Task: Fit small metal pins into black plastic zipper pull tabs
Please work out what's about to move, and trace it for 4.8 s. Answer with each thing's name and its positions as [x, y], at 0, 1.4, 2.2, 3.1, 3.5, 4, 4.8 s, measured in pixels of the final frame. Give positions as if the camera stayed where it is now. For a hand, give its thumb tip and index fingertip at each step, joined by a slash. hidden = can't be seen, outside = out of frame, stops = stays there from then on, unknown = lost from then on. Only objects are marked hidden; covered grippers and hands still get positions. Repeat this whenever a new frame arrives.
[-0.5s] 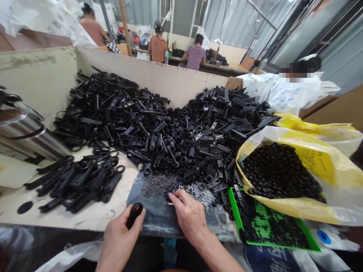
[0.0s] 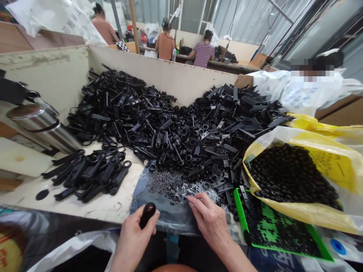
black plastic pull tab with ring end: [147, 215] [156, 219] [167, 232] [169, 223] [162, 222] [161, 221] [160, 220]
thin metal pick tool: [187, 200] hidden hidden hidden hidden [170, 225] [165, 224]
left hand: [160, 210]/[153, 224] [173, 213]/[169, 222] [178, 222]/[178, 223] [173, 235]/[177, 225] [167, 221]/[169, 231] [165, 218]/[167, 229] [164, 219]/[166, 230]
right hand: [194, 202]/[187, 199] [172, 213]/[169, 217] [182, 220]/[182, 222] [178, 223]/[174, 230] [177, 232]/[168, 224] [181, 232]/[166, 222] [174, 231]/[162, 231]

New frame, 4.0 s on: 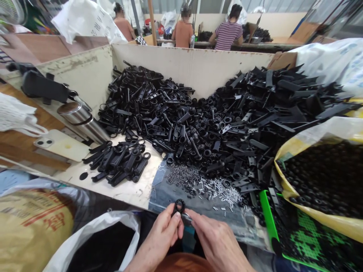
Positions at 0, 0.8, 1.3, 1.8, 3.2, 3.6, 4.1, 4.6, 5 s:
black plastic pull tab with ring end: [178, 211] [176, 209] [177, 209] hidden [164, 199] [178, 201] [179, 191] [179, 204] [180, 200]
flat black plastic cover plate: hidden hidden hidden hidden hidden hidden [213, 188] [182, 206] [182, 203]
thin metal pick tool: [187, 216] [182, 214] hidden hidden hidden hidden hidden [204, 213] [207, 210]
right hand: [198, 224]/[183, 213] [191, 222]/[178, 220] [195, 226]/[181, 210] [199, 227]/[183, 208] [221, 213]/[212, 209] [229, 153]/[226, 152] [219, 188]/[218, 196] [187, 213]/[185, 216] [188, 212]/[188, 214]

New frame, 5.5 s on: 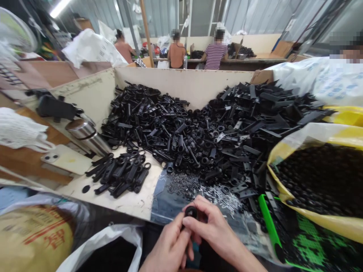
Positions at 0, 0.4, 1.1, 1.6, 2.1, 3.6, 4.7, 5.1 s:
black plastic pull tab with ring end: [189, 218] [142, 184] [139, 177] [141, 184] stops
black plastic pull tab with ring end: hidden hidden hidden [171, 194] [160, 210] [192, 231] [195, 242] [194, 236]
small black plastic ring insert: hidden hidden hidden hidden [166, 166] [209, 220] [200, 237] [199, 230]
left hand: [192, 225]/[196, 217] [146, 188]/[148, 180] [141, 184]/[144, 175] [174, 198]/[169, 180] [165, 202]/[164, 190] [202, 229]/[202, 213] [200, 259]/[207, 242] [205, 237]/[206, 237]
right hand: [187, 217]/[187, 216] [155, 184]/[155, 176] [160, 138]/[161, 139] [173, 187]/[173, 189] [171, 169]/[171, 170] [214, 216]/[202, 214] [208, 231]/[198, 229] [208, 232]/[199, 226]

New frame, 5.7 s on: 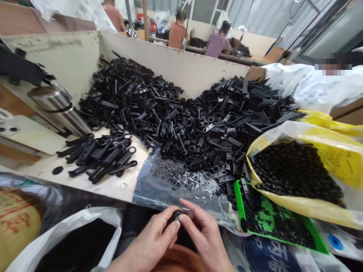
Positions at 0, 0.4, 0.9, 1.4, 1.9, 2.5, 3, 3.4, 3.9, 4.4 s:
black plastic pull tab with ring end: [174, 219] [169, 213] [166, 221] [165, 231] [165, 234] [155, 189] [157, 183] [147, 190] [152, 198] [165, 220]
thin metal pick tool: [185, 209] [190, 201] hidden hidden hidden hidden hidden hidden hidden [201, 225]
left hand: [179, 223]/[183, 214] [168, 222]/[175, 204] [174, 223]/[175, 209] [175, 223]/[173, 216] [178, 224]/[178, 215] [156, 187]/[159, 190] [156, 184]/[159, 185] [158, 184]/[159, 190] [168, 190]/[166, 199] [181, 221]/[176, 228]
right hand: [183, 216]/[181, 202] [176, 206]/[172, 198] [175, 207]/[168, 202] [176, 216]/[168, 206] [176, 217]/[167, 207] [176, 186]/[172, 191] [183, 188]/[178, 188] [175, 187]/[171, 191] [172, 194]/[168, 200] [183, 225]/[181, 229]

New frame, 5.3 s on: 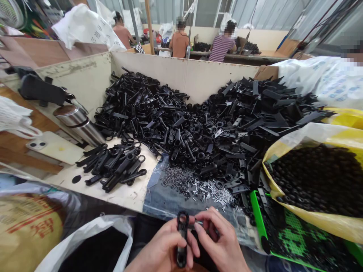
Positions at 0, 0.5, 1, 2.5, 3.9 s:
black plastic pull tab with ring end: [182, 239] [181, 228] [182, 221] [178, 211] [175, 203]
thin metal pick tool: [198, 223] [193, 223] hidden [184, 216] [237, 177]
left hand: [189, 242]/[194, 226] [188, 234]/[187, 215] [184, 228]/[185, 215] [182, 211]/[182, 221] [180, 199]/[180, 191]
right hand: [198, 221]/[196, 223] [190, 223]/[187, 221] [188, 221]/[187, 228] [192, 222]/[183, 218] [243, 180]/[240, 182]

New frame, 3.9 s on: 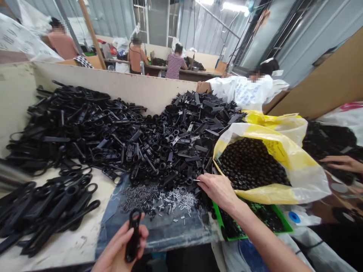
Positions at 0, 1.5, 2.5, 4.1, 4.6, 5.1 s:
black plastic pull tab with ring end: [133, 235] [130, 236] [150, 235] [82, 211] [79, 209] [79, 209]
black plastic pull tab with ring end: hidden hidden hidden [129, 202] [154, 241] [135, 249]
thin metal pick tool: [197, 181] hidden hidden [135, 210] hidden hidden
left hand: [137, 229]/[141, 217] [122, 234]/[130, 225] [147, 245]/[153, 241] [98, 218]/[98, 195] [161, 228]/[166, 215] [143, 228]/[151, 220]
right hand: [201, 182]/[200, 184] [138, 260]/[128, 249] [140, 239]/[142, 228] [139, 209]/[143, 211] [182, 177]/[183, 172] [189, 177]/[186, 176]

